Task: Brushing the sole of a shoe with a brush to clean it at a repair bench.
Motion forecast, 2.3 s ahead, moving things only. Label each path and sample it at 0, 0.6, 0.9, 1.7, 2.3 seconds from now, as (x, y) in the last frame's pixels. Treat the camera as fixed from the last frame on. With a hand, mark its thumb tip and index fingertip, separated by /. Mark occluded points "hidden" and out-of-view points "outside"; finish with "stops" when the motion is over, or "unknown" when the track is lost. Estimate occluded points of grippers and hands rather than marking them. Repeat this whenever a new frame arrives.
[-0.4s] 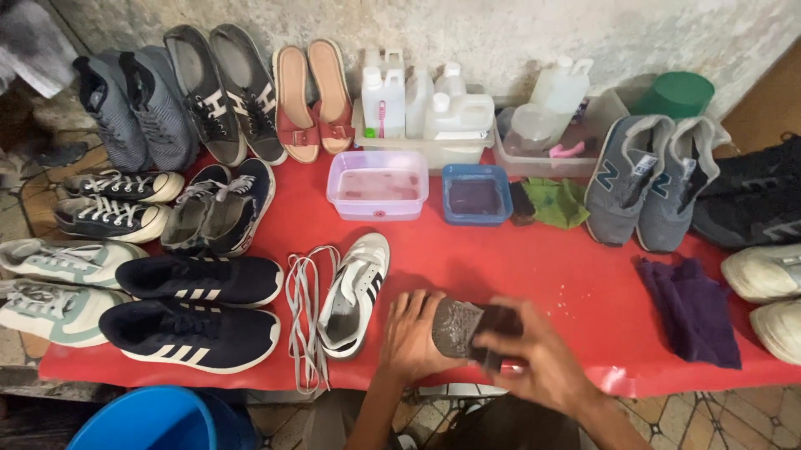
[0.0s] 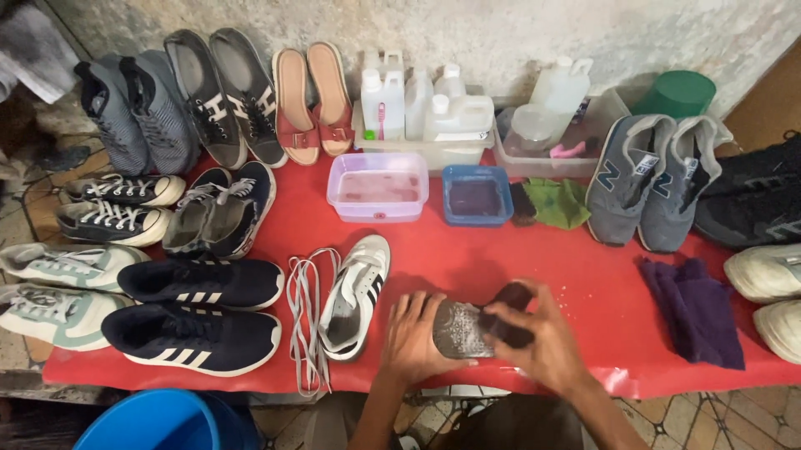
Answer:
dark scrubbing brush: (507, 314) (498, 330) (490, 326) (499, 318) (458, 327)
left hand: (477, 364)/(444, 299) (476, 363)/(443, 297) (474, 360)/(442, 294) (474, 362)/(444, 297) (464, 354)/(438, 296)
right hand: (493, 324)/(506, 288) (487, 323)/(505, 296) (463, 347)/(475, 316) (461, 330)/(473, 305) (443, 341)/(452, 312)

